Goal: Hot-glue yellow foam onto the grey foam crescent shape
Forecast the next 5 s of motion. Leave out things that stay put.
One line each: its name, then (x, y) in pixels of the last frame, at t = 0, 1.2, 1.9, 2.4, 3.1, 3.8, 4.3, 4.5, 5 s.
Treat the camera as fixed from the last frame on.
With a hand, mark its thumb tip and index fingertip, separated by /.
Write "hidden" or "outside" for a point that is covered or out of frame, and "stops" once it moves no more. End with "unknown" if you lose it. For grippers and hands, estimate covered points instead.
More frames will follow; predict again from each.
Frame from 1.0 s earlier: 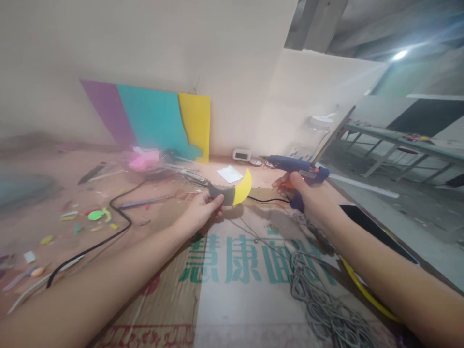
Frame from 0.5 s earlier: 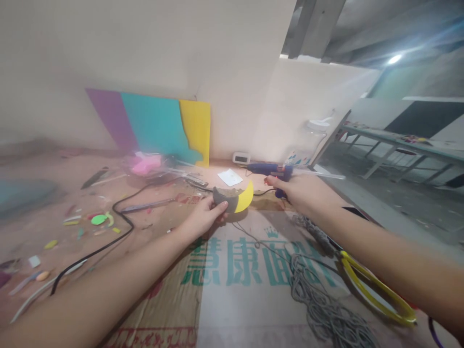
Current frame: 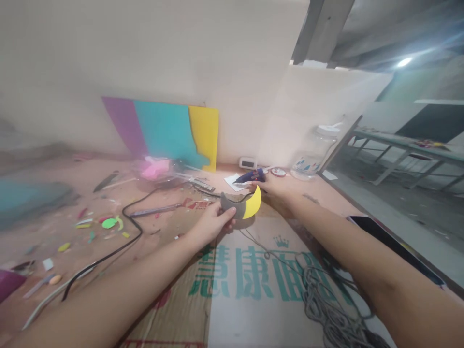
grey and yellow foam crescent: (244, 208) (241, 206) (223, 190) (244, 200) (251, 221) (252, 228) (256, 250) (256, 247) (251, 208)
grey yarn: (328, 309) (328, 309) (352, 347) (347, 338) (349, 341) (350, 340) (348, 338) (350, 338) (345, 332)
left hand: (241, 209)/(236, 210) (239, 209)/(233, 211) (227, 198)/(224, 200) (241, 210)/(235, 215) (246, 223)/(241, 226) (245, 229)/(245, 230) (244, 243)/(248, 241) (243, 240)/(243, 238) (249, 223)/(241, 221)
right hand: (252, 183)/(253, 183) (268, 232)/(270, 236) (257, 238)/(250, 244) (254, 223)/(246, 209) (263, 217)/(262, 218) (264, 215)/(263, 216) (265, 229)/(264, 229) (262, 229)/(262, 230) (267, 205)/(262, 208)

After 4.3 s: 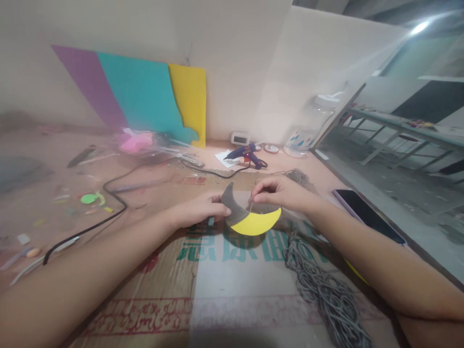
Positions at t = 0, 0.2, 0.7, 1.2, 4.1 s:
grey and yellow foam crescent: (243, 219) (242, 217) (239, 180) (241, 185) (235, 179)
left hand: (230, 213)/(235, 212) (230, 211)/(231, 209) (237, 195)/(230, 194) (234, 192)/(234, 179) (232, 188)/(227, 192)
right hand: (252, 200)/(252, 200) (250, 200)/(250, 202) (256, 177)/(251, 181) (247, 191)/(250, 196) unknown

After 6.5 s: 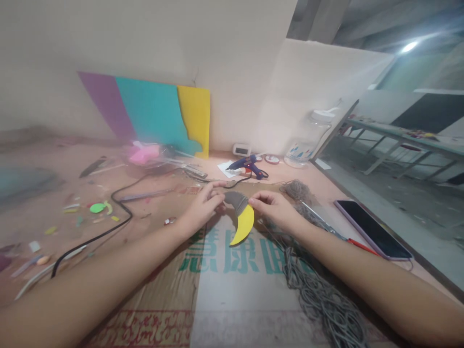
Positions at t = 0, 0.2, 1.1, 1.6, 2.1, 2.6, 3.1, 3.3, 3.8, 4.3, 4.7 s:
grey and yellow foam crescent: (243, 211) (241, 213) (234, 206) (235, 211) (238, 211) (235, 212) (235, 212) (235, 213) (236, 212) stops
left hand: (227, 197)/(227, 186) (236, 198)/(229, 207) (227, 191)/(220, 199) (230, 196)/(223, 203) (236, 200)/(230, 209) (236, 204)/(227, 214) (236, 204)/(226, 215) (235, 203)/(225, 213) (236, 203)/(226, 213) (237, 207)/(227, 218) (237, 207)/(228, 219)
right hand: (247, 201)/(249, 207) (247, 203)/(248, 209) (249, 202)/(246, 204) (250, 197)/(244, 190) (242, 206)/(245, 214) (244, 209)/(243, 209) (257, 187)/(253, 197) (255, 190)/(252, 194) (248, 204)/(245, 203) (247, 209)/(244, 207) (249, 207)/(244, 208)

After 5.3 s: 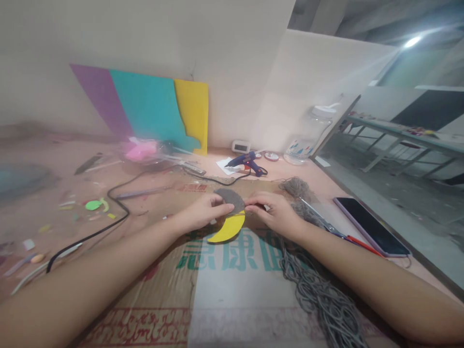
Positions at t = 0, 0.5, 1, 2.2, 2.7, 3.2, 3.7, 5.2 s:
grey and yellow foam crescent: (236, 214) (238, 215) (237, 213) (236, 210) (237, 210) (240, 201) (239, 202) (232, 202)
left hand: (236, 206)/(226, 218) (237, 209)/(228, 220) (237, 206)/(228, 217) (236, 202)/(226, 213) (237, 201)/(225, 213) (235, 209)/(232, 206) (235, 211)/(232, 207) (229, 194)/(218, 206)
right hand: (246, 207)/(242, 209) (245, 209)/(245, 214) (243, 206)/(243, 208) (247, 200)/(247, 204) (244, 204)/(245, 207) (248, 195)/(249, 201) (246, 201)/(248, 203) unknown

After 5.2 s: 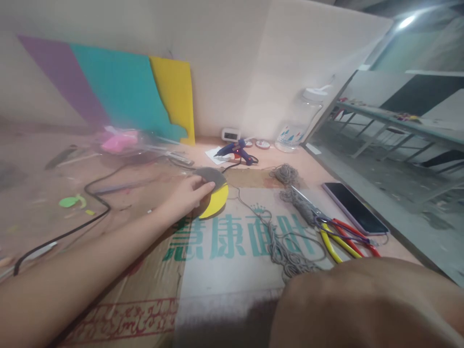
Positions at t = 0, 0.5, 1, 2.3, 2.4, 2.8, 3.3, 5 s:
grey and yellow foam crescent: (219, 190) (215, 188) (216, 184) (219, 180) (219, 179) (217, 179) stops
blue hot glue gun: (236, 149) (236, 149) (236, 149) (236, 149) (233, 148) (234, 148) (256, 148) hidden
left hand: (215, 183)/(205, 195) (215, 182)/(206, 192) (211, 177)/(206, 188) (208, 174)/(206, 180) (208, 175)/(206, 180) (208, 175)/(207, 181) (206, 174)/(202, 180) (204, 174)/(200, 180)

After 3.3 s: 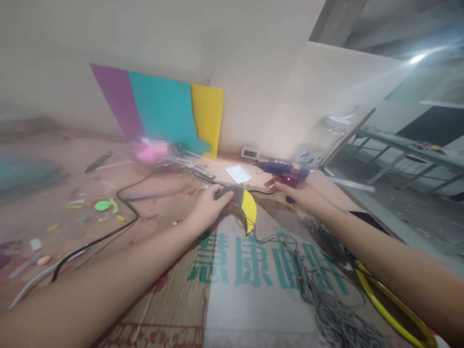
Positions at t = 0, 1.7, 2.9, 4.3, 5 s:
blue hot glue gun: (286, 172) hidden (279, 213) (283, 207) (284, 206)

